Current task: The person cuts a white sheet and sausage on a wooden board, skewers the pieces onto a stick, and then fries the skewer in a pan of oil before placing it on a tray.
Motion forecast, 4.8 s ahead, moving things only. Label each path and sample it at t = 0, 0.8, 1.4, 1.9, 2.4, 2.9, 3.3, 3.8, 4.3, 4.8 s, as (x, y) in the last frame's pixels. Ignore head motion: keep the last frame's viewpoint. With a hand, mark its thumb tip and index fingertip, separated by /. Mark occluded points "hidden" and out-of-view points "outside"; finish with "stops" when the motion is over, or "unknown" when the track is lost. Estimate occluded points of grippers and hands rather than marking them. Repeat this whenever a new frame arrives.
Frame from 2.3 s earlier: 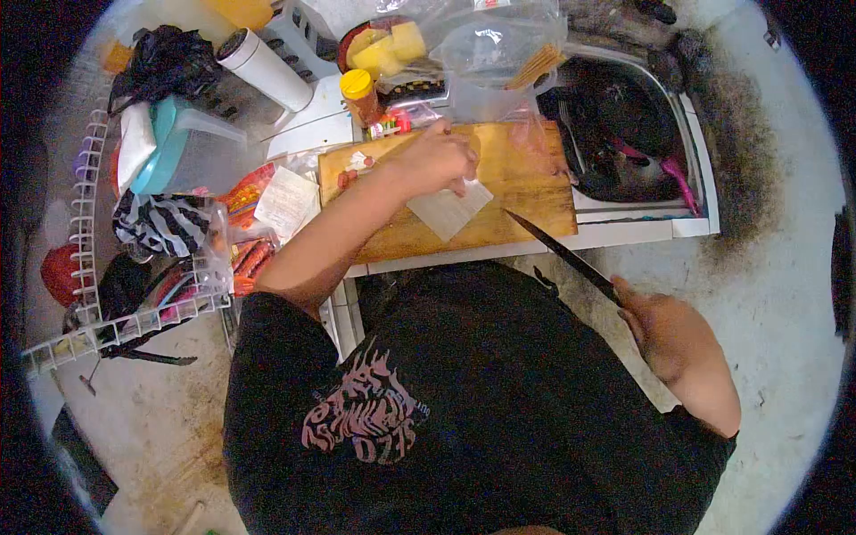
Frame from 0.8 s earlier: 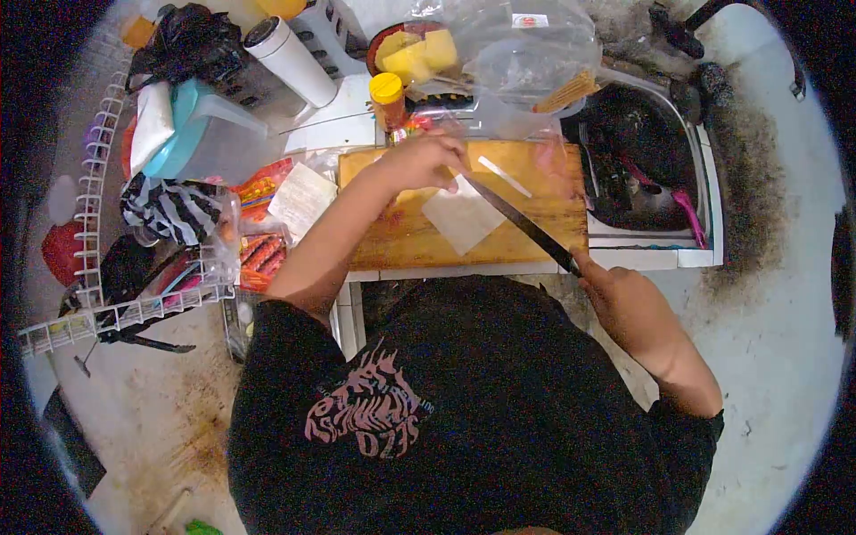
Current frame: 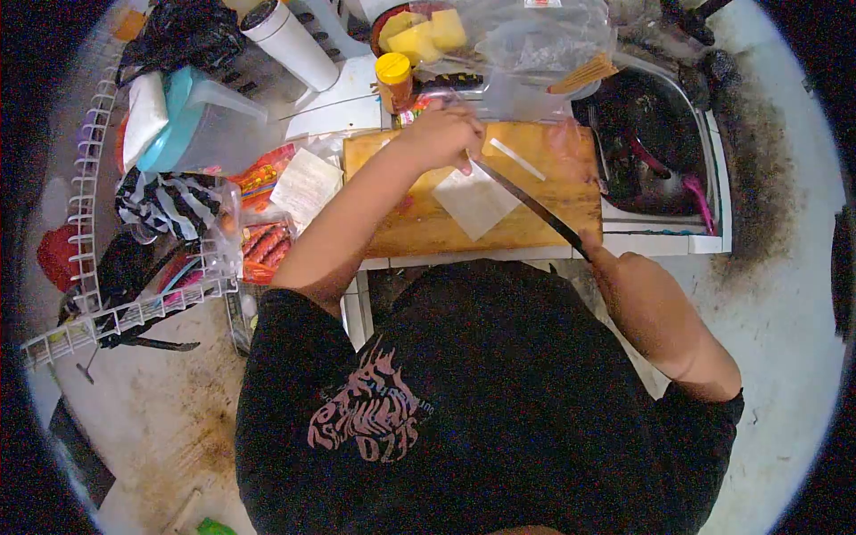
large kitchen knife: (538, 210) (553, 231) (573, 259) (609, 286) (630, 268) (641, 259) (636, 252) (560, 219) (538, 217) (528, 212)
thin white strip: hidden hidden (501, 187) (501, 187) (510, 194) (518, 186) (513, 155) (501, 155) stops
left hand: (462, 171)/(472, 158) (476, 181)/(479, 170) (476, 181)/(480, 170) (486, 182)/(489, 172) (514, 203)/(518, 194) (530, 201)/(538, 188) (523, 151)/(532, 134) (460, 181)/(462, 166) (464, 176)/(473, 161) (462, 174)/(468, 162)
right hand: (609, 275)/(597, 241) (621, 303)/(607, 263) (632, 337)/(622, 288) (658, 346)/(654, 310) (667, 338)/(665, 305) (672, 323)/(668, 294) (671, 312)/(665, 285) (614, 280)/(603, 248) (595, 278)/(588, 244) (595, 281)/(584, 244)

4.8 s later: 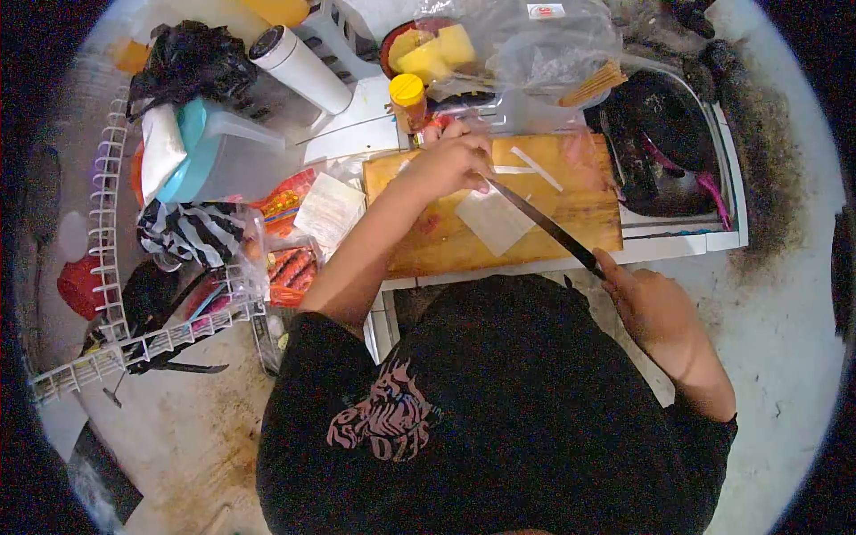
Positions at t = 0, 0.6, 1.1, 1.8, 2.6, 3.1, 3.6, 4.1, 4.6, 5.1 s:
large kitchen knife: (550, 229) (557, 239) (562, 242) (574, 252) (581, 267) (587, 279) (622, 295) (638, 277) (636, 268) (630, 247)
thin white strip: hidden hidden hidden hidden hidden hidden hidden (514, 224) (492, 169) (512, 167)
left hand: (482, 192)/(488, 179) (481, 192)/(486, 177) (490, 199)/(496, 187) (499, 209)/(505, 197) (505, 216)/(509, 211) (513, 222)/(514, 211) (525, 231)/(528, 215) (536, 224)/(532, 217) (506, 162)/(503, 151) (499, 185)/(503, 166)
right hand: (617, 292)/(605, 256) (628, 304)/(607, 260) (639, 311)/(618, 266) (635, 313)/(619, 282) (645, 330)/(628, 293) (640, 342)/(627, 310) (674, 359)/(668, 328) (682, 344)/(678, 312) (684, 329)/(676, 300) (687, 308)/(677, 276)

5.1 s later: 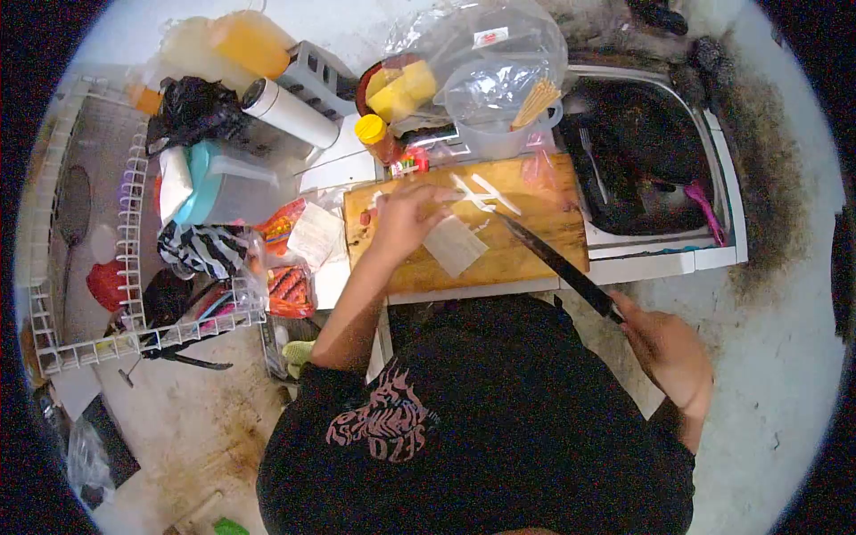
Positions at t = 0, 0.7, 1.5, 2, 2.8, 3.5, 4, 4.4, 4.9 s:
large kitchen knife: (564, 269) (482, 253) (459, 266) (469, 281) (510, 305) (480, 203) (489, 214) stops
left hand: (447, 213)/(450, 195) (429, 225)/(439, 211) (427, 215)/(434, 208) (426, 222)/(437, 209) (428, 222)/(438, 210) (373, 201)/(371, 185) (389, 240)/(386, 220) (456, 195)/(449, 158) (536, 124)/(516, 120)
right hand: (631, 333)/(621, 299) (548, 311)/(537, 278) (519, 335)/(512, 298) (527, 355)/(522, 314) (562, 371)/(555, 333) (547, 250)/(523, 229) (534, 113)/(527, 88) (546, 96)/(546, 93) (526, 104)/(536, 91)

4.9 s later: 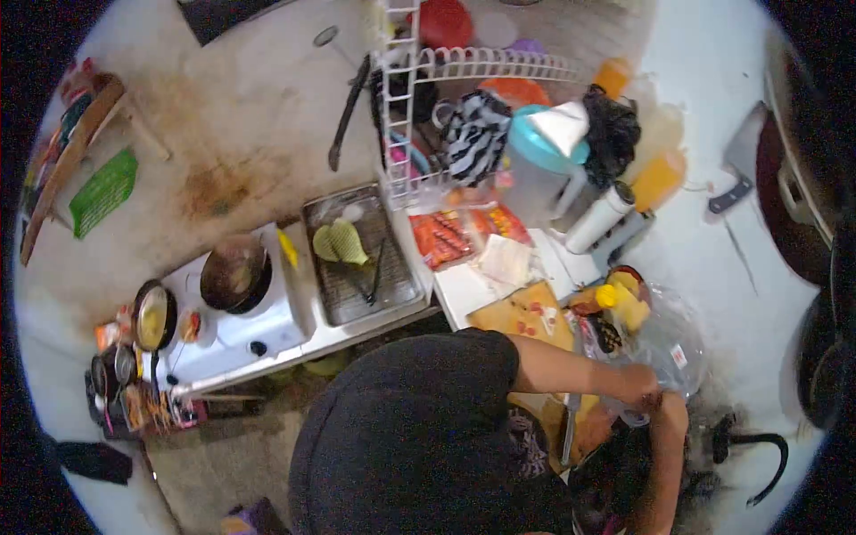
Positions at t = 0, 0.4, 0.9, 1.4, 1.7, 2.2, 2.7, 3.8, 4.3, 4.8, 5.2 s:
large kitchen knife: (571, 415) (571, 415) (571, 415) (571, 415) (571, 415) (571, 415) (571, 415) (579, 384) (558, 367) stops
single bamboo skewer: hidden hidden (680, 400) (763, 415) (635, 345) (557, 341) (553, 357) (533, 315) stops
small red sausage slice: hidden hidden hidden hidden hidden hidden (531, 315) (502, 301) (545, 349) (562, 362) (566, 350)
bag of bamboo skewers: (649, 405) (658, 408) (653, 423) (649, 400) stops
left hand: (644, 411)/(641, 398) (648, 409)/(643, 397) (651, 409)/(653, 404) (656, 390)/(663, 379) (645, 386)/(653, 385) (538, 337)/(544, 329) (532, 318)/(540, 314) (504, 303)/(508, 300) (547, 351)/(554, 349) (560, 364)/(567, 361) (563, 354)/(570, 350)
right hand: (653, 400)/(662, 402) (673, 396)/(682, 395) (697, 404)/(701, 395) (772, 448)/(783, 430) (646, 416)/(654, 404) (559, 385)/(562, 371) (560, 396)/(560, 386) (568, 426)/(580, 423) (542, 408)/(557, 403) (590, 386)/(597, 382) (593, 382)/(597, 380)

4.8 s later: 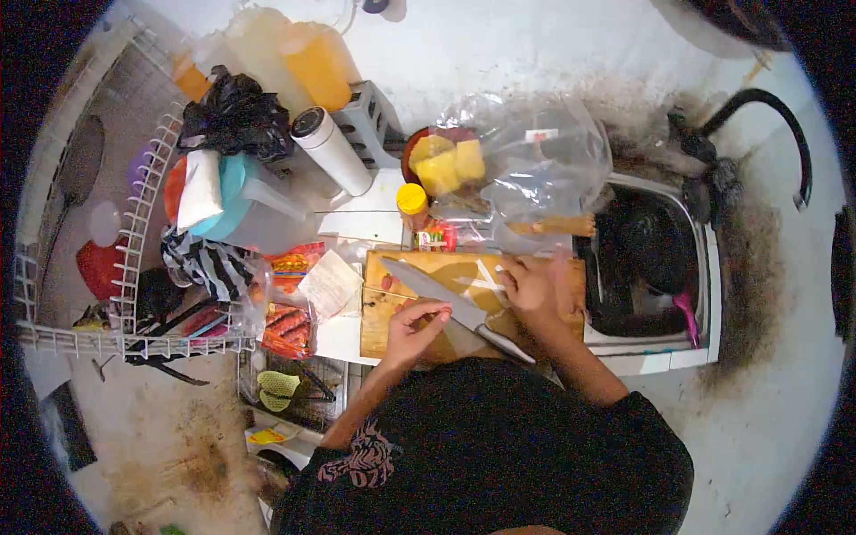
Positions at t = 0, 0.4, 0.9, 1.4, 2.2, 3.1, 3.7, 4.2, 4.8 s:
thin white strip: (506, 274) (504, 271) (468, 280) (448, 347) (391, 343) (380, 347) (392, 345) (392, 346) (406, 359)
small red sausage slice: (444, 313) (433, 302) (448, 294) (430, 329) (379, 347) (366, 352) (380, 352) (382, 358) (395, 369)
left hand: (445, 317)/(448, 306) (435, 308)/(436, 297) (450, 300)/(451, 285) (431, 336)/(429, 322) (380, 353)/(376, 337) (373, 355)/(374, 342) (384, 358)/(383, 348) (386, 363)/(385, 352) (400, 375)/(402, 369)
right hand: (506, 273)/(507, 260) (502, 268)/(505, 261) (469, 280)/(466, 263) (440, 326)/(439, 291) (386, 358)/(378, 336) (384, 366)/(363, 360) (384, 359)/(377, 345) (395, 367)/(382, 354) (403, 375)/(389, 367)

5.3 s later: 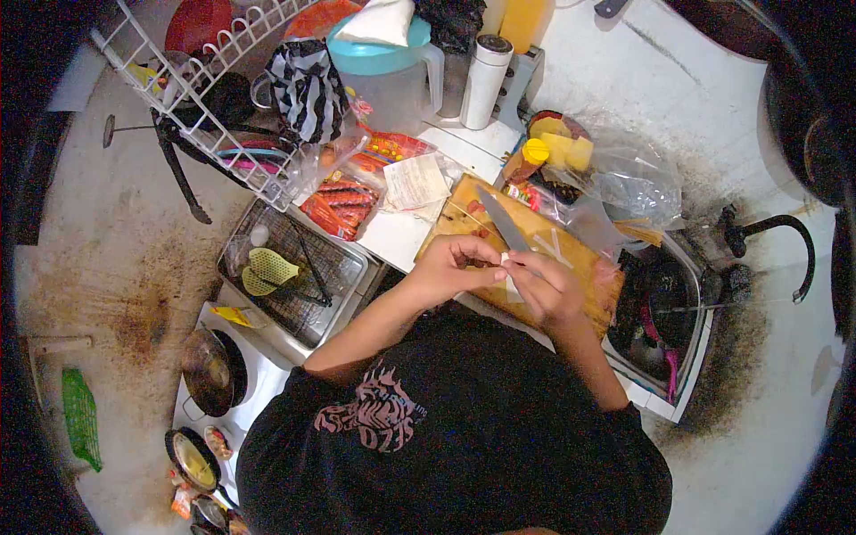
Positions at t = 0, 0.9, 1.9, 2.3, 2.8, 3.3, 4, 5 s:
thin white strip: (504, 259) (414, 239) (306, 223) (284, 234) (298, 235) (328, 221) (425, 187) (400, 207)
single bamboo skewer: (469, 215) (469, 215) (469, 215) (469, 215) (462, 213) (460, 171) (461, 221) (436, 237)
small red sausage slice: (504, 261) (414, 241) (306, 224) (284, 235) (298, 237) (329, 222) (425, 188) (400, 208)
left hand: (500, 274)/(500, 269) (411, 248)/(414, 240) (304, 229)/(309, 218) (285, 240)/(287, 228) (297, 242)/(298, 231) (329, 229)/(329, 217) (424, 198)/(420, 179) (395, 215)/(395, 203)
right hand: (517, 276)/(511, 266) (429, 257)/(430, 238) (364, 239)/(356, 225) (497, 228)/(494, 222) (469, 215)/(474, 214) (463, 184)/(466, 181) (474, 243)/(477, 230) (448, 249)/(448, 238)

